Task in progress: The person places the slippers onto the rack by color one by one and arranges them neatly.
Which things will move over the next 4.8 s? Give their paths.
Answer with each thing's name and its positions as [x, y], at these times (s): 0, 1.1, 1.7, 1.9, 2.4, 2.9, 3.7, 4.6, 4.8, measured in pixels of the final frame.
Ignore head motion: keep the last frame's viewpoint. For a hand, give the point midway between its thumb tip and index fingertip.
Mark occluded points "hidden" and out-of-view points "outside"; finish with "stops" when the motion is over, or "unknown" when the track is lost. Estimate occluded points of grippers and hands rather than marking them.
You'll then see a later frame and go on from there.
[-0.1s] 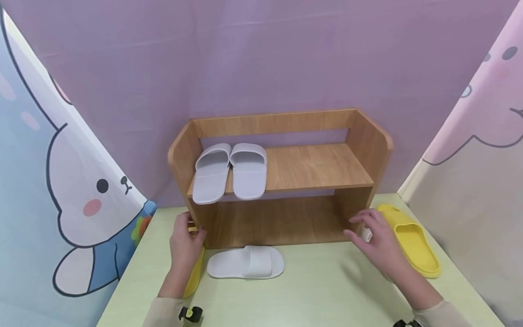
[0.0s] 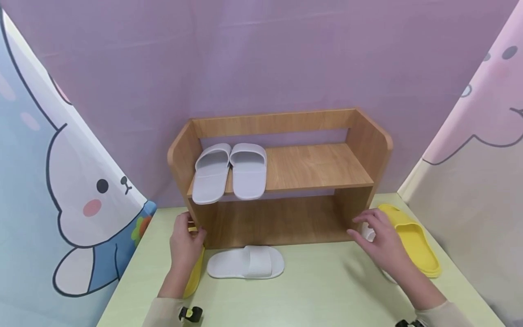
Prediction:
yellow slipper: [411, 239] [411, 239] [411, 239] [404, 236] [404, 236] [404, 235] [406, 226] [406, 210] [406, 206]
right hand: [351, 229] [401, 235] [419, 241] [419, 244] [420, 249] [418, 250] [418, 243] [417, 233] [417, 231]

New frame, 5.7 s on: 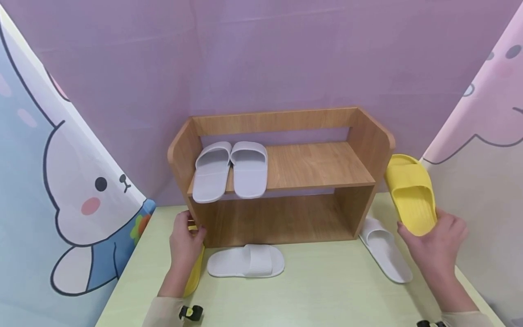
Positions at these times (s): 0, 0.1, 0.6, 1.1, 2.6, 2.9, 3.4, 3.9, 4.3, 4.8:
yellow slipper: [411, 193] [411, 192] [415, 183] [424, 165] [395, 154] [376, 155] [354, 159] [345, 158] [340, 160] [336, 162]
right hand: [417, 219] [417, 218] [422, 209] [430, 195] [404, 186] [387, 186] [366, 179] [358, 175] [353, 175] [347, 175]

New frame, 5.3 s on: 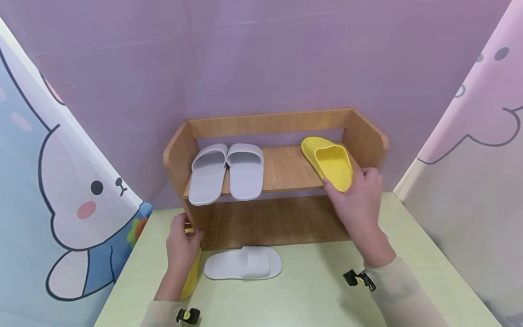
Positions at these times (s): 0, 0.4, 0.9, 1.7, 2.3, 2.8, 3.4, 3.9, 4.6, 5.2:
right hand: [337, 172] [336, 172] [335, 172] [339, 171] [372, 187] [373, 197] [364, 203] [359, 206] stops

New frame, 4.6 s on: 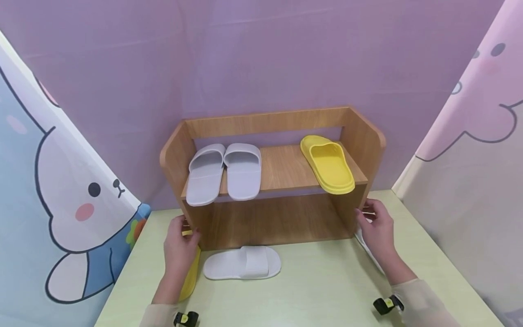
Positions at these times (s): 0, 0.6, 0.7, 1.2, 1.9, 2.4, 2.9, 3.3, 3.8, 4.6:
yellow slipper: [193, 265] [193, 265] [193, 265] [193, 265] [193, 265] [193, 265] [186, 260] [185, 255] [180, 244] [170, 222]
left hand: [191, 223] [188, 232] [187, 233] [186, 241] [181, 254] [182, 264] [182, 269] [179, 267] [173, 257] [162, 239]

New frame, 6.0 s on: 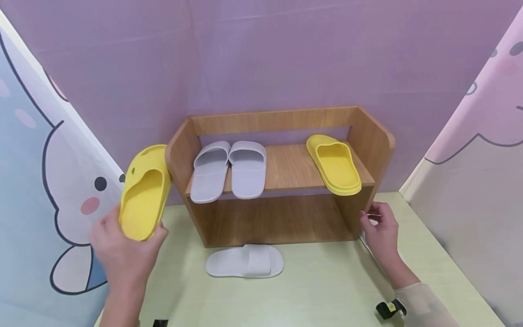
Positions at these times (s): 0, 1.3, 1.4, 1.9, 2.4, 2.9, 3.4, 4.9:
yellow slipper: [145, 192] [168, 175] [175, 174] [205, 175] [238, 171] [267, 164] [280, 162] [291, 165]
left hand: [136, 214] [156, 201] [163, 201] [193, 199] [225, 193] [255, 183] [271, 177] [293, 183]

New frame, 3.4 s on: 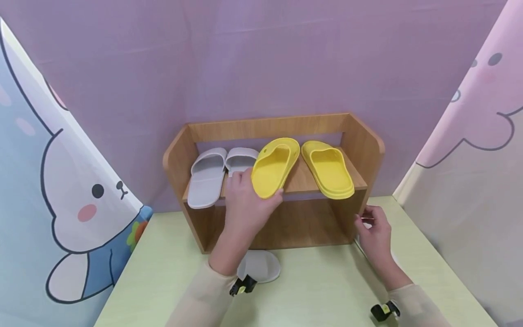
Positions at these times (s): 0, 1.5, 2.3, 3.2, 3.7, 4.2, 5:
yellow slipper: [275, 167] [287, 169] [290, 169] stops
left hand: [267, 182] [289, 187] [295, 193] [296, 189] [294, 193] [287, 233] [241, 264]

